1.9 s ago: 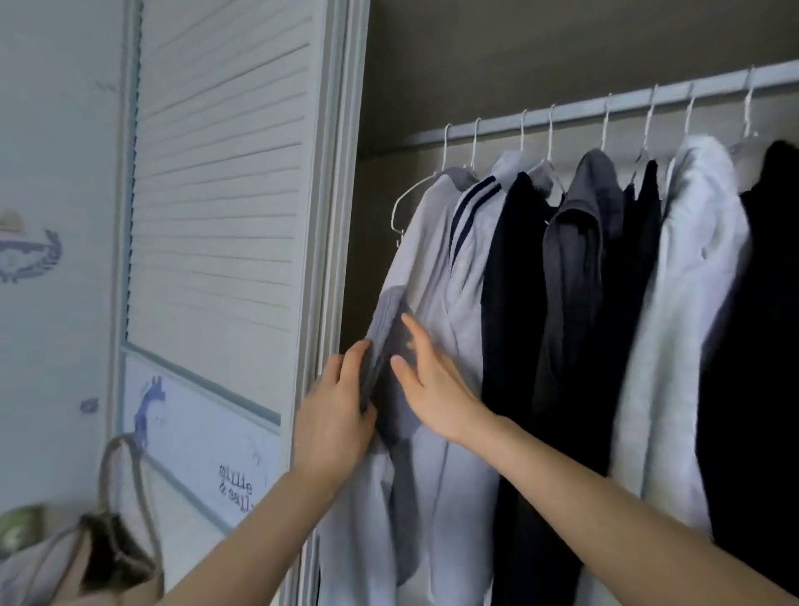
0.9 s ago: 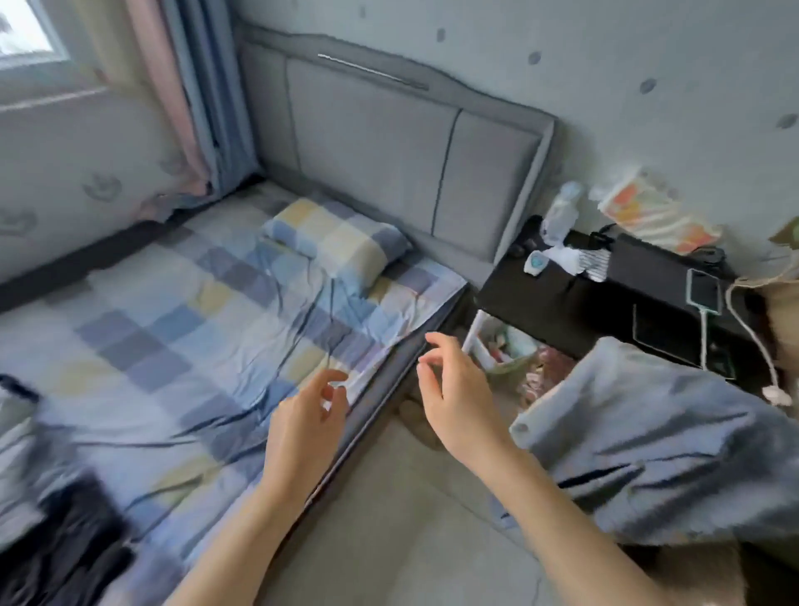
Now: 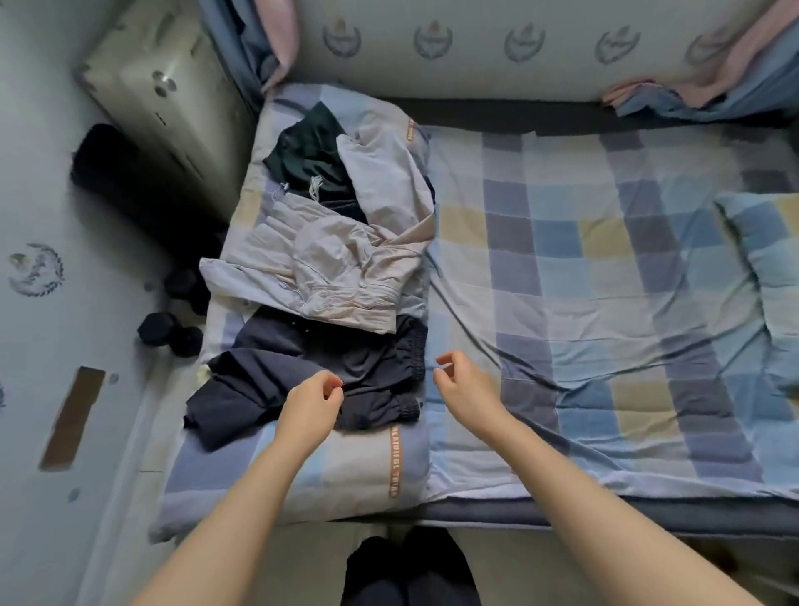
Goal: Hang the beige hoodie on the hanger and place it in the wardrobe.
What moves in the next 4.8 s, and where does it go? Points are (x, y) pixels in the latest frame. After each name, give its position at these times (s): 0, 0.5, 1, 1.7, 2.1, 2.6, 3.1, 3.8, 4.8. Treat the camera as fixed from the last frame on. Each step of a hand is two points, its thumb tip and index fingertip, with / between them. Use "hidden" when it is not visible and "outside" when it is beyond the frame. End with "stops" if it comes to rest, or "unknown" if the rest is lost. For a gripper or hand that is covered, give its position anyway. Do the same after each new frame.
beige hoodie: (340, 252) (340, 252) (336, 260) (310, 269) (247, 285) (269, 340) (416, 385) hidden hidden
left hand: (336, 389)/(341, 386) (346, 322)/(345, 324) (348, 302)/(349, 305) (331, 315)/(343, 312) (291, 370)/(325, 339) (310, 370)/(310, 379) (486, 427)/(490, 425) unknown
right hand: (438, 367)/(439, 361) (402, 305)/(402, 321) (371, 311)/(370, 313) (396, 383)/(394, 380) (369, 308)/(360, 318) (392, 352)/(398, 320) (540, 474)/(549, 422) outside unknown

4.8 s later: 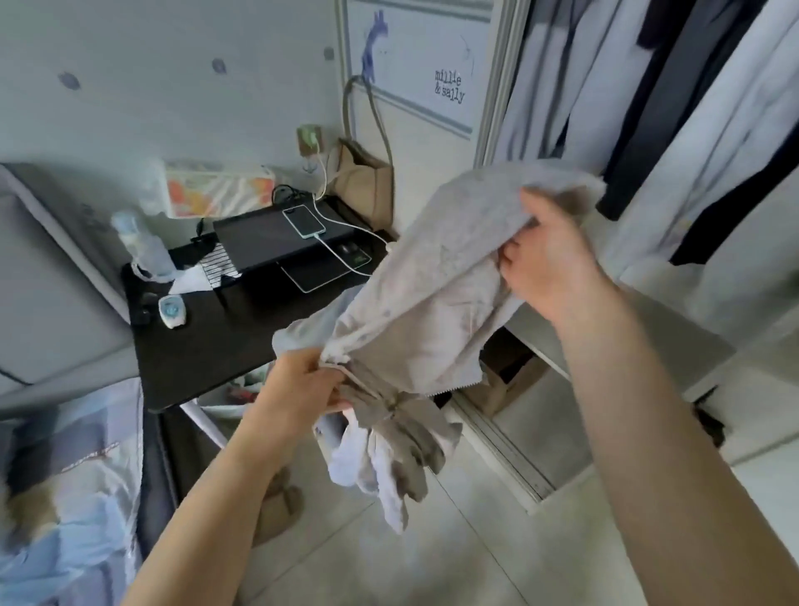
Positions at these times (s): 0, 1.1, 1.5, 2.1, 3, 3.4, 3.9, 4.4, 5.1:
beige hoodie: (418, 325) (452, 383) (552, 363) (602, 237) (549, 28) outside outside outside (556, 67)
left hand: (328, 377)/(341, 387) (423, 309)/(443, 308) (539, 338)/(523, 306) (584, 172)/(563, 188) outside outside outside outside outside
right hand: (520, 190)/(494, 196) (545, 345)/(536, 341) (593, 243)/(595, 245) (699, 170)/(696, 166) outside outside outside outside outside

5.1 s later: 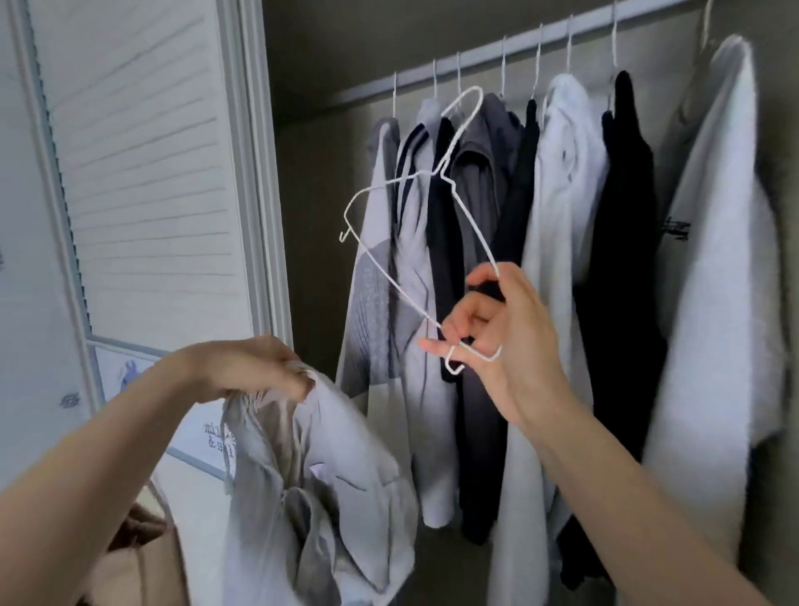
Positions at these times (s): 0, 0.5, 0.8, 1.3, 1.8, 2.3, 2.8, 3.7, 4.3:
beige hoodie: (318, 494) (307, 583) (264, 605) outside (333, 575) (338, 601) (324, 583) outside outside
white wire hanger: (431, 231) (512, 344) (402, 443) (340, 457) (474, 414) (416, 419) (395, 379) (391, 468) (347, 411)
left hand: (307, 397)/(306, 400) (264, 406)/(273, 411) (223, 405)/(234, 411) (301, 403)/(315, 399) (355, 359)/(335, 354) (350, 356)/(330, 398) (324, 342)/(303, 386) (337, 434)/(304, 471) (287, 382)/(259, 419)
right hand: (483, 273)/(466, 286) (676, 428)/(621, 417) (621, 481)/(560, 504) (520, 478)/(483, 535) (652, 504)/outside (622, 491)/(632, 478) outside (520, 471)/(471, 477) (494, 487)/(494, 480)

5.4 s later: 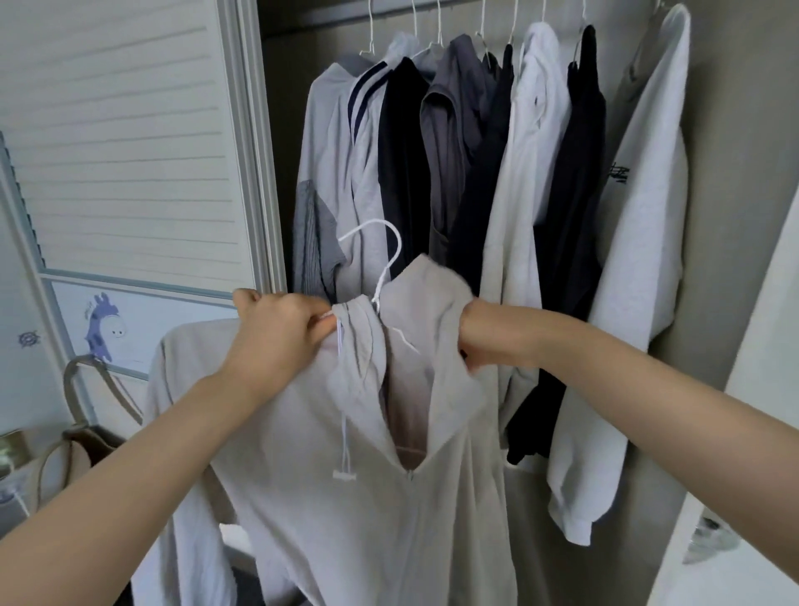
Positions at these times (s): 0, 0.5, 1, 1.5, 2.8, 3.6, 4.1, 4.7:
beige hoodie: (362, 469) (402, 443) (394, 434) (423, 406) (450, 277) (372, 222) (331, 192) (334, 176)
white wire hanger: (385, 319) (398, 280) (419, 271) (424, 249) (457, 114) (378, 65) (342, 43) (334, 40)
left hand: (323, 310)/(306, 341) (278, 303)/(266, 337) (287, 277)/(267, 308) (301, 303)/(306, 307) (345, 196)/(356, 201) unknown
right hand: (440, 359)/(428, 375) (487, 303)/(482, 304) (487, 301)/(465, 284) (503, 264)/(518, 291) (527, 132)/(547, 168) unknown

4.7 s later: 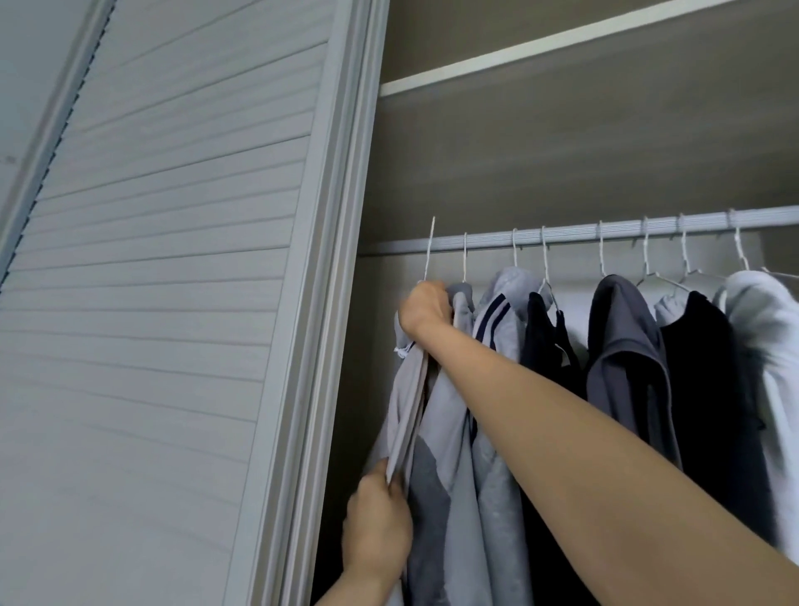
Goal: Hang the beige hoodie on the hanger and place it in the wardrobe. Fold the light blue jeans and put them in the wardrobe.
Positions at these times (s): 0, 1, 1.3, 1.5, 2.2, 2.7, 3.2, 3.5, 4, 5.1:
beige hoodie: (399, 419) (372, 442) (374, 455) (372, 505) outside stops
left hand: (390, 467)/(404, 465) (353, 486)/(346, 445) (376, 518)/(354, 462) (378, 583)/(361, 509) unknown
right hand: (414, 299)/(421, 295) (372, 337)/(381, 303) (382, 339)/(387, 294) (408, 370)/(406, 333) unknown

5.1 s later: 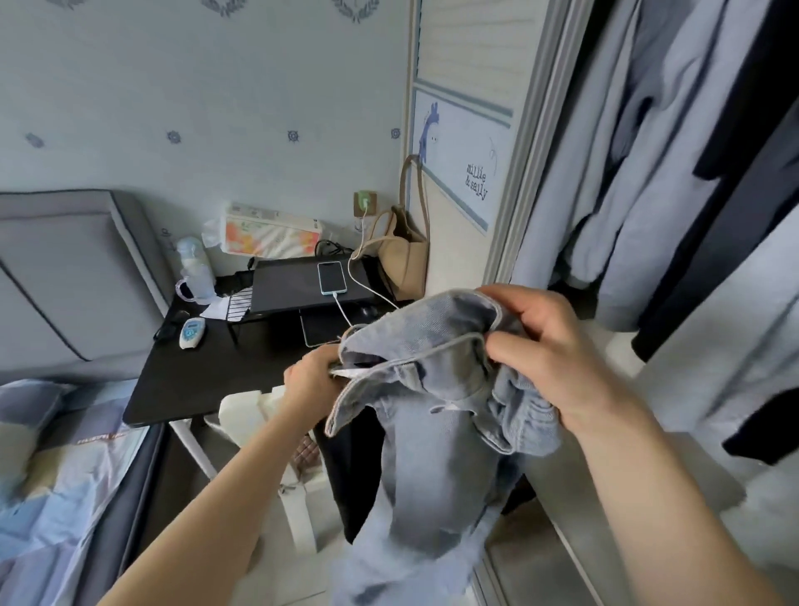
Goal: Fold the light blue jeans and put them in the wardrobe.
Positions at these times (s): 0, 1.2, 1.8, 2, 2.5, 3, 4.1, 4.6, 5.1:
light blue jeans: (431, 444) outside outside outside outside outside outside outside outside
left hand: (343, 377)/(342, 359) outside unknown
right hand: (476, 347)/(443, 319) outside outside outside outside outside outside outside outside

